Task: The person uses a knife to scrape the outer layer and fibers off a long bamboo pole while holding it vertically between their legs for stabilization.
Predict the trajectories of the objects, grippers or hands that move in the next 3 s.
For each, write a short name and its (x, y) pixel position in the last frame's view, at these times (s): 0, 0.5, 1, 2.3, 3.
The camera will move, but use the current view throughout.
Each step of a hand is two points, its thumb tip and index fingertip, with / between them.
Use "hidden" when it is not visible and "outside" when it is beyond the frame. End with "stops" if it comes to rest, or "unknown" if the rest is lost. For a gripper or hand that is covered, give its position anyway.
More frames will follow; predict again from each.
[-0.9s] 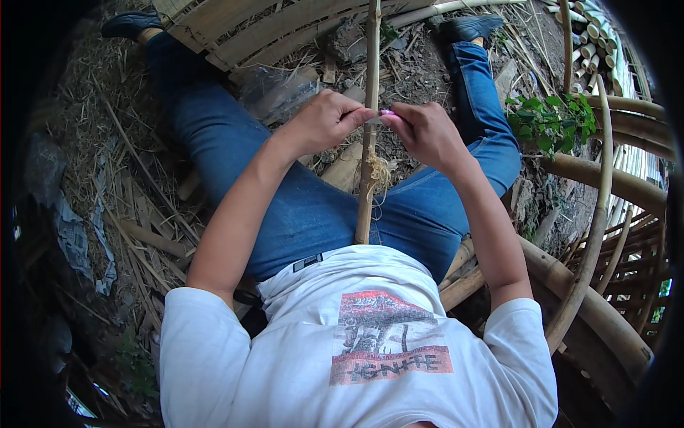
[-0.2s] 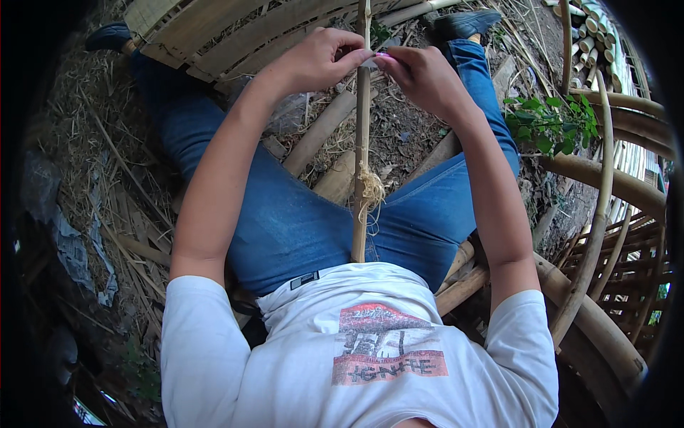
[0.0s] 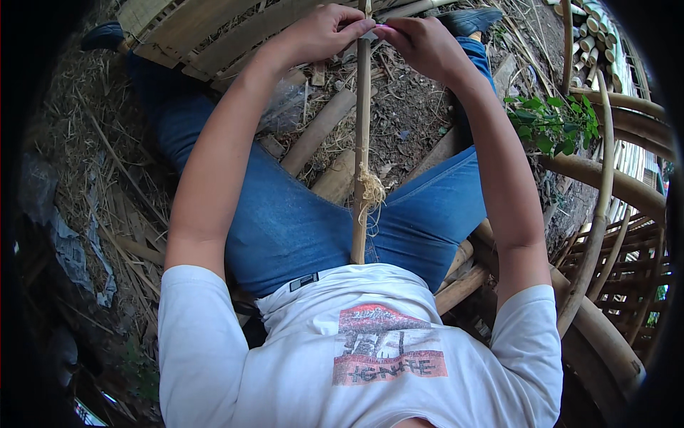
small knife with pink handle: (375, 30) (369, 34) (369, 48) (375, 85) (374, 29)
left hand: (373, 22)/(364, 34) (366, 30)/(361, 40) (366, 43)/(368, 49) (366, 82)/(356, 82) (363, 23)/(362, 24)
right hand: (374, 30)/(378, 24) (375, 33)/(382, 36) (372, 49)/(376, 45) (373, 89)/(383, 89) (376, 29)/(381, 23)

